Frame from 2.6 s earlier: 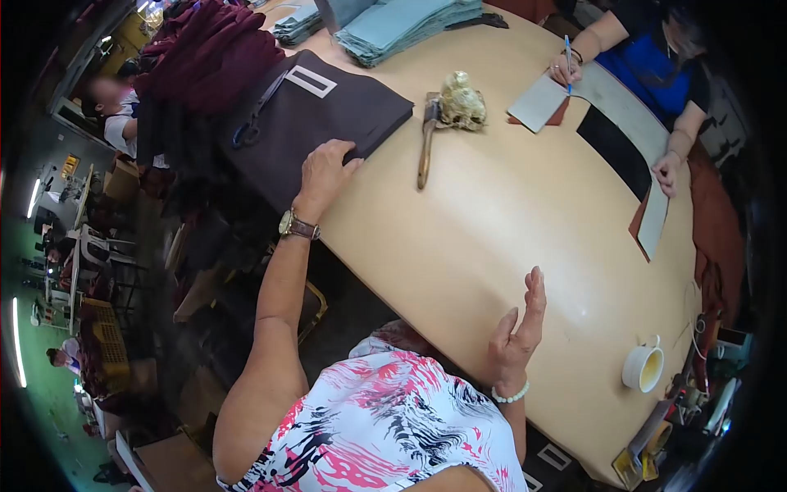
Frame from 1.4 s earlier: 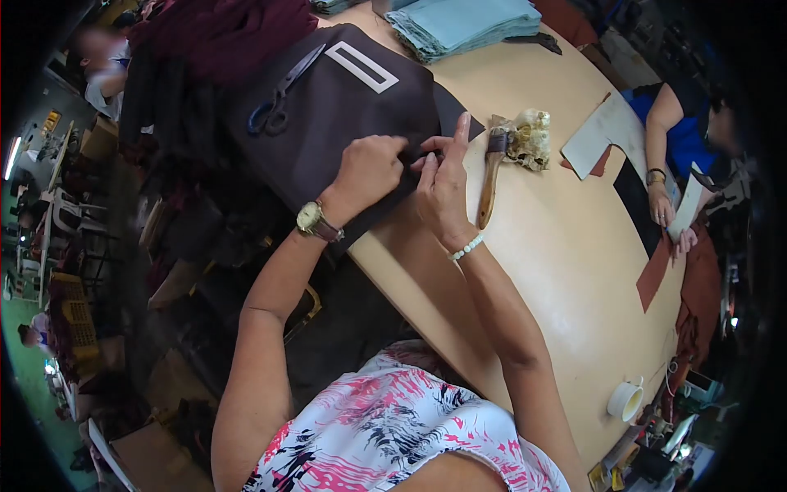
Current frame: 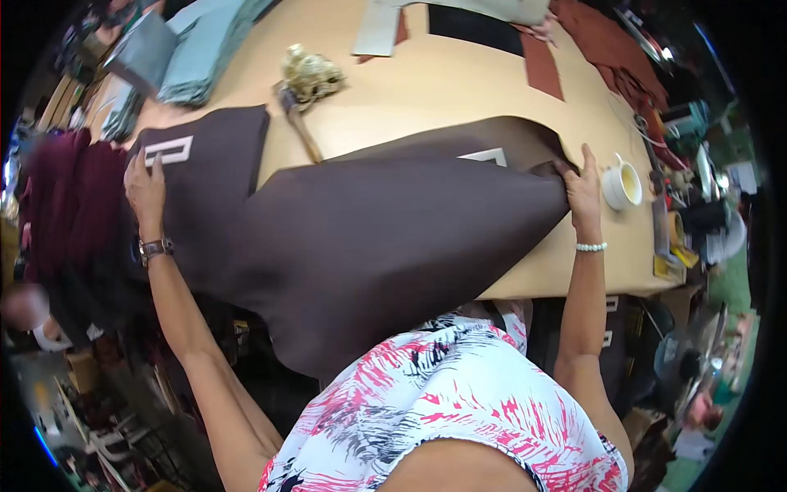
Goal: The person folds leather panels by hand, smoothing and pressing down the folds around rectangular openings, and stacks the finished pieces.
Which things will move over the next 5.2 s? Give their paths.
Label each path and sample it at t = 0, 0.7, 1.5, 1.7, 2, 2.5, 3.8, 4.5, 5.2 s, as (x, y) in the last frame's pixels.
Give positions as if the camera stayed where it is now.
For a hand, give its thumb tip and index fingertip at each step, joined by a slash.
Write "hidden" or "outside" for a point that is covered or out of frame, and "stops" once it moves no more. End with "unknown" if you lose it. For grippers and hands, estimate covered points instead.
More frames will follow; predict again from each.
dark brown leather panel with white rectangular frame: (393, 240) (479, 226) (525, 230) (525, 222) (523, 221) (516, 218) (511, 228) (507, 226) (513, 227)
left hand: (156, 156)/(143, 147) (491, 145)/(473, 137) (486, 227)/(482, 161) (482, 218)/(483, 158) (485, 216)/(486, 157) (475, 223)/(473, 154) (474, 226)/(478, 156) (466, 229)/(473, 155) (464, 229)/(471, 154)
right hand: (557, 159)/(585, 144) (552, 249)/(597, 240) (632, 220)/(651, 205) (612, 192)/(628, 181) (619, 181)/(631, 177) (636, 221)/(624, 201) (566, 213)/(559, 177) (523, 209)/(520, 173) (573, 224)/(562, 183)

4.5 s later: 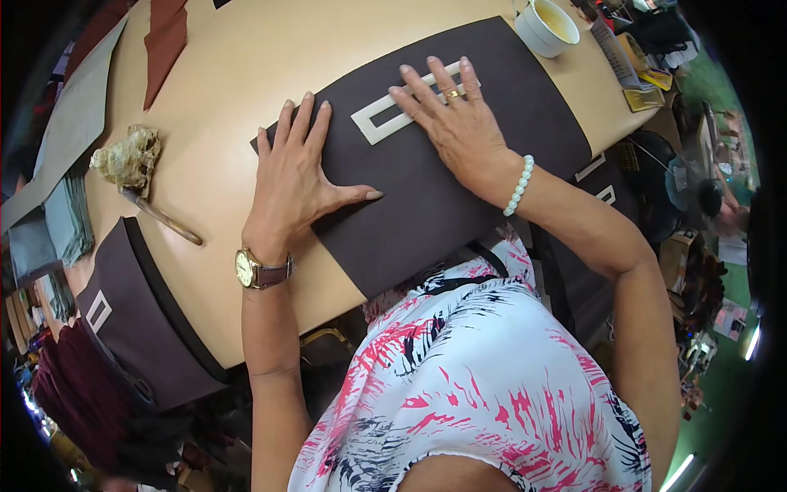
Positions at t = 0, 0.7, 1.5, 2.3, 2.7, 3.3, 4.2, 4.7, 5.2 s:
dark brown leather panel with white rectangular frame: (418, 160) (427, 156) (425, 157) (421, 168) (435, 156) (437, 153) (438, 133) outside (300, 34)
right hand: (430, 123)/(398, 84) (505, 105)/(463, 63) (463, 125)/(460, 94) (437, 141)/(414, 100) (399, 170)/(362, 141) (393, 144)/(355, 123) (554, 8)/outside unknown

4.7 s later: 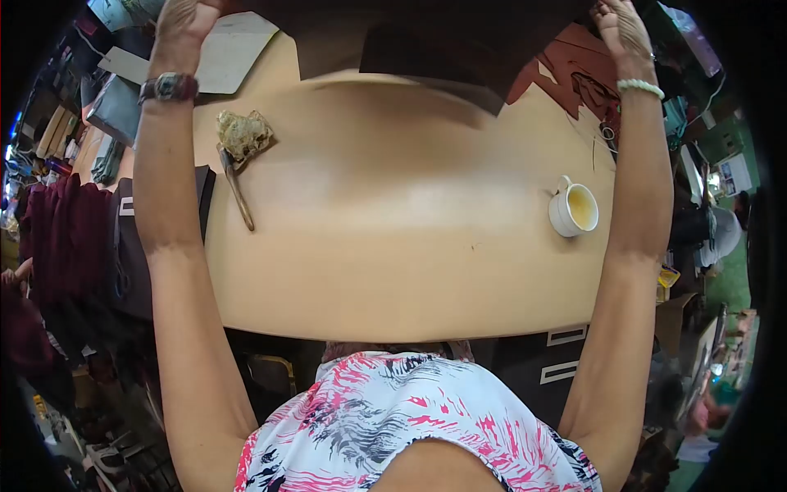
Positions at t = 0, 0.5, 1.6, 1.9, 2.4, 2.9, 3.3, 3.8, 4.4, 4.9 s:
dark brown leather panel with white rectangular frame: (418, 37) (396, 148) (404, 227) (402, 206) (402, 201) (401, 196) (401, 197) (401, 195) (403, 195) (408, 199)
left hand: outside (271, 189)/(279, 164) (314, 169)/(316, 157) (315, 150)/(315, 137) (315, 133)/(314, 124) (317, 127)/(315, 118) (312, 132)/(312, 126) (315, 122)/(313, 116) (346, 129)/(337, 112) (417, 269)/(410, 203)
right hand: outside (534, 180)/(552, 142) (511, 166)/(555, 139) (501, 147)/(551, 126) (497, 137)/(538, 113) (498, 138)/(537, 114) (498, 139)/(536, 115) (499, 138)/(535, 114) (499, 136)/(532, 113) (409, 264)/(440, 213)

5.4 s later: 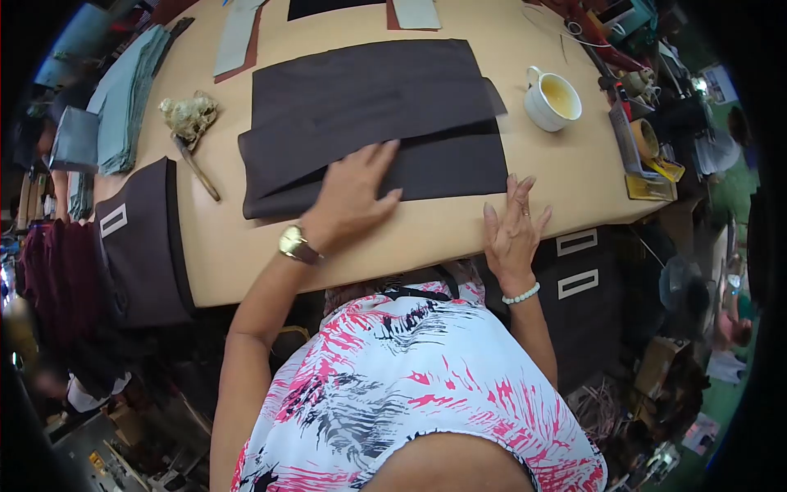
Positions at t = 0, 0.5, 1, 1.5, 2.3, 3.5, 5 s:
dark brown leather panel with white rectangular frame: (373, 129) (364, 137) (366, 126) outside (383, 158) (580, 275) (616, 325)
left hand: (397, 196)/(387, 144) (302, 246)/(273, 213) (260, 208)/(262, 195) (158, 68)/(162, 43) (287, 183)/(267, 173) (527, 247)/(549, 226) (579, 305)/(584, 289)
right hand: (488, 206)/(533, 174) (487, 203)/(524, 167) (488, 154)/(527, 117) outside (510, 149)/(544, 110) (630, 307)/(659, 304) (630, 260)/(658, 266)

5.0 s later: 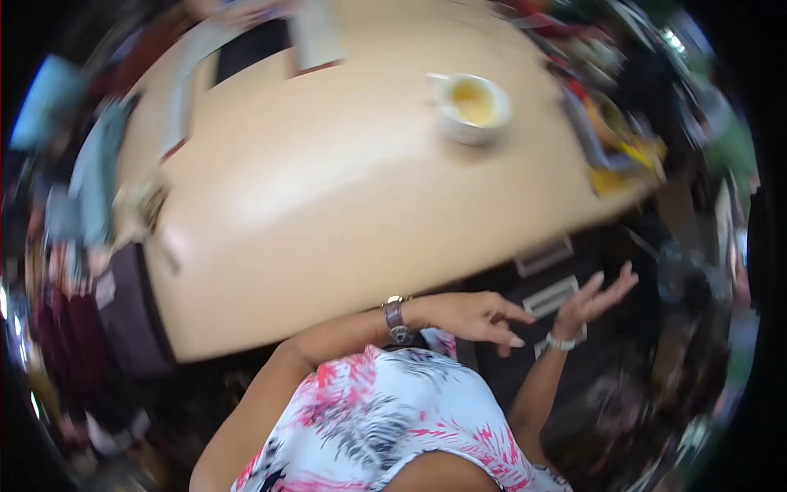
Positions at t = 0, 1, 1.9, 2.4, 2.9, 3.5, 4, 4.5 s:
dark brown leather panel with white rectangular frame: (129, 314) (116, 325) (107, 345) (108, 344) (118, 335) (203, 296) (289, 264) (305, 269)
blue-handled scissors: (115, 344) (115, 344) (115, 344) (116, 336) (110, 333) (101, 320) (116, 341) (116, 341)
left hand: (517, 347)/(533, 321) (145, 302)/(143, 302) (118, 323)/(119, 316) (118, 328)/(112, 330) (113, 328)/(107, 325) (104, 309)/(95, 306) (278, 247)/(266, 201) (278, 260)/(268, 218)
right hand: (599, 273)/(636, 275) (186, 301)/(157, 291) (112, 311)/(106, 265) (132, 339)/(107, 285) (122, 287)/(109, 251) (232, 208)/(242, 162) (393, 168)/(437, 118) (463, 216)/(510, 181)

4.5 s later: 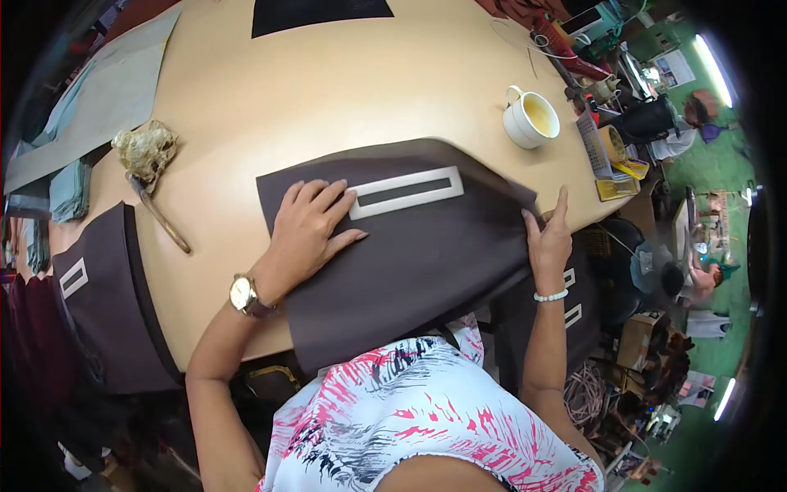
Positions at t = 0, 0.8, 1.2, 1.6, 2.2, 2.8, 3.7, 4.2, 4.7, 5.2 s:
dark brown leather panel with white rectangular frame: (400, 246) (400, 228) (396, 233) (393, 237) (391, 239) (390, 240) (394, 243) (390, 242) (409, 239) (414, 237)
left hand: (359, 236)/(352, 187) (353, 259)/(338, 189) unknown
right hand: (534, 207)/(570, 184) (534, 112)/(547, 109) (565, 159)/(547, 146) (474, 218)/(444, 184) (458, 222)/(457, 186) (450, 213)/(432, 173) (359, 246)/(333, 205) (443, 218)/(438, 176) (380, 264)/(344, 239) (527, 229)/(547, 199)

